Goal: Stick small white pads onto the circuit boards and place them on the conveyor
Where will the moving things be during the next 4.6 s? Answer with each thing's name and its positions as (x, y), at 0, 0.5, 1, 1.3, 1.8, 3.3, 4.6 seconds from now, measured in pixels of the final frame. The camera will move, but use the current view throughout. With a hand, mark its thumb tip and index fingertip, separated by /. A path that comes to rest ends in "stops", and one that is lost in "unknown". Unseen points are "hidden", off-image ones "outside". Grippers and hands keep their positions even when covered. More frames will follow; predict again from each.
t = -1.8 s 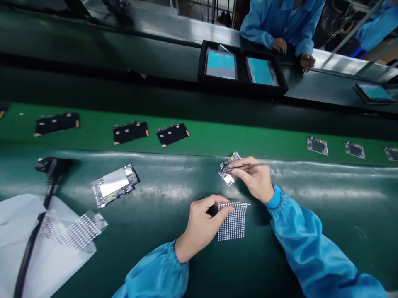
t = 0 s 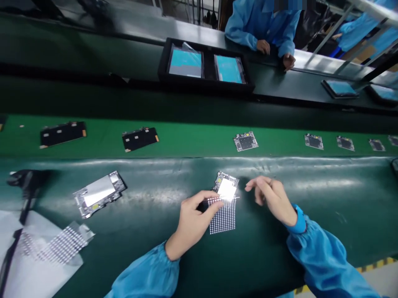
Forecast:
metal tweezers: (221, 165) (252, 186) (260, 185) (242, 201) (244, 207) (255, 185) (259, 178)
sheet of small white pads: (223, 215) (223, 217) (222, 217) (223, 217) (222, 219) (221, 217) (219, 226)
left hand: (218, 202)/(218, 199) (224, 201)/(223, 199) (221, 202)/(222, 202) (222, 203)/(223, 203) (222, 202)/(224, 201) (221, 203)/(223, 204) (221, 209)/(223, 210)
right hand: (256, 179)/(247, 189) (242, 195)/(243, 187) (253, 187)/(251, 190) (234, 209)/(231, 198) (231, 204)/(227, 205) (248, 189)/(246, 190) (249, 180)/(249, 182)

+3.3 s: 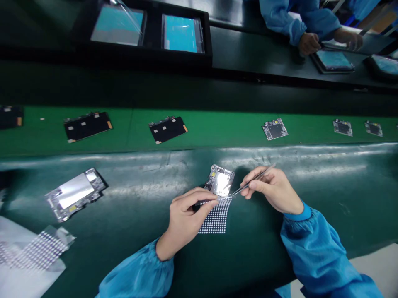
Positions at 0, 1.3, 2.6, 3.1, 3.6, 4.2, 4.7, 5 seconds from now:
metal tweezers: (254, 180) (259, 172) (226, 176) (242, 170) (239, 154) (236, 139) (261, 166) (248, 179)
sheet of small white pads: (215, 216) (213, 225) (211, 229) (211, 228) (212, 227) (211, 226) (210, 224) (210, 221)
small circuit board: (220, 181) (220, 183) (214, 187) (218, 185) (253, 123) (258, 119) stops
small circuit board: (168, 129) (168, 129) (168, 129) (168, 129) (168, 129) (222, 155) (221, 163) (221, 163)
left hand: (215, 199)/(218, 201) (215, 206)/(218, 207) (217, 209)/(220, 212) (217, 209)/(218, 211) (215, 208)/(217, 211) (215, 207)/(216, 211) (213, 204)/(215, 206) (212, 201)/(214, 202)
right hand: (246, 184)/(244, 185) (247, 175)/(246, 176) (219, 180)/(219, 180) (239, 170)/(229, 175) (251, 133)/(255, 117) (227, 146)/(229, 150) (251, 167)/(240, 177) (239, 188)/(235, 184)

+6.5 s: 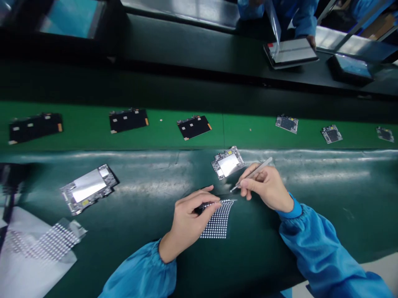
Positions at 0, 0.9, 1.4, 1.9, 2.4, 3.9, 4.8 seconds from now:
metal tweezers: (252, 174) (237, 149) (243, 157) (240, 156) (217, 175) (221, 182) (232, 159)
sheet of small white pads: (217, 219) (216, 220) (216, 220) (216, 221) (216, 220) (218, 232) (218, 226)
left hand: (218, 201)/(220, 203) (218, 201)/(220, 204) (217, 201)/(220, 204) (218, 201)/(220, 203) (217, 201)/(220, 203) (225, 214)/(228, 218) (222, 206)/(224, 209)
right hand: (237, 181)/(240, 181) (222, 156)/(226, 155) (227, 163)/(228, 161) (230, 159)/(224, 159) (229, 171)/(216, 160) (227, 182)/(222, 188) (225, 167)/(228, 174)

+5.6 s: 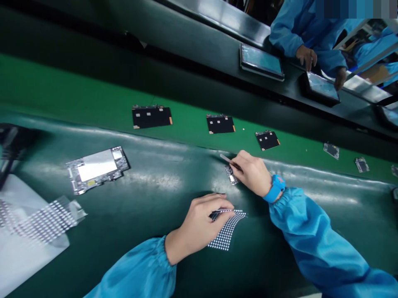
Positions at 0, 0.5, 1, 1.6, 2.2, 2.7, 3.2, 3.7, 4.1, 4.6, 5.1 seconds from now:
metal tweezers: (229, 161) (228, 156) (263, 155) hidden hidden hidden (273, 173) (267, 191) (260, 192) (262, 190) (264, 186)
small circuit board: (234, 173) (236, 173) (240, 168) (240, 168) (308, 148) (325, 151) (346, 154) stops
small circuit board: (267, 140) (267, 140) (267, 140) (267, 140) (267, 140) (307, 139) (244, 173) stops
left hand: (233, 209)/(235, 213) (233, 209)/(235, 212) (233, 208)/(235, 212) (231, 207)/(233, 211) (227, 205)/(229, 208) (225, 202)/(228, 204) (229, 205)/(230, 206) stops
right hand: (231, 165)/(231, 167) (230, 161)/(230, 163) (255, 155)/(250, 158) (241, 177)/(231, 163) (302, 154)/(306, 140) (298, 145)/(295, 146) (273, 175)/(264, 177) (254, 200)/(254, 200) (249, 198)/(248, 201) (249, 197)/(249, 199) (251, 190)/(251, 191)

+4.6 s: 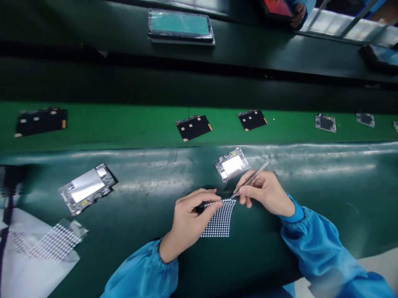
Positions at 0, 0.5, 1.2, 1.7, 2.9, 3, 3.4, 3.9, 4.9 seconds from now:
metal tweezers: (250, 180) (251, 175) (241, 149) (242, 159) (276, 123) (275, 124) (271, 146) (249, 181) (248, 184)
small circuit board: (252, 120) (252, 120) (252, 120) (252, 120) (277, 117) (279, 117) (247, 156) (224, 175) (224, 175)
right hand: (237, 190)/(238, 191) (238, 182)/(239, 183) (226, 157)/(230, 154) (228, 162)/(226, 164) (270, 127)/(280, 122) (274, 125)/(282, 125) (266, 151)/(265, 166) (242, 188)/(235, 188) (232, 189)/(234, 199)

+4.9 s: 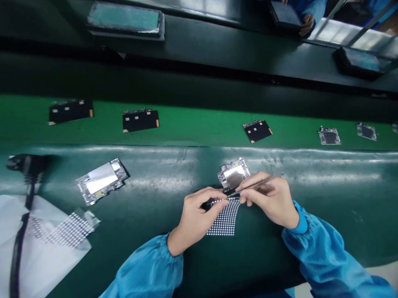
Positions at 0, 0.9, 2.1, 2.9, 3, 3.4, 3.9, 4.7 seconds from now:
metal tweezers: (255, 185) (241, 166) (246, 168) (281, 138) (281, 136) (276, 149) (263, 180) (256, 181)
small circuit board: (257, 131) (257, 131) (257, 131) (283, 131) (290, 126) (242, 165) (227, 175) (227, 175)
right hand: (240, 189)/(241, 198) (230, 170)/(229, 171) (233, 171)/(232, 171) (278, 138)/(286, 130) (288, 134)/(291, 134) (257, 163)/(259, 173) (252, 189)/(245, 186) (241, 190)/(244, 197)

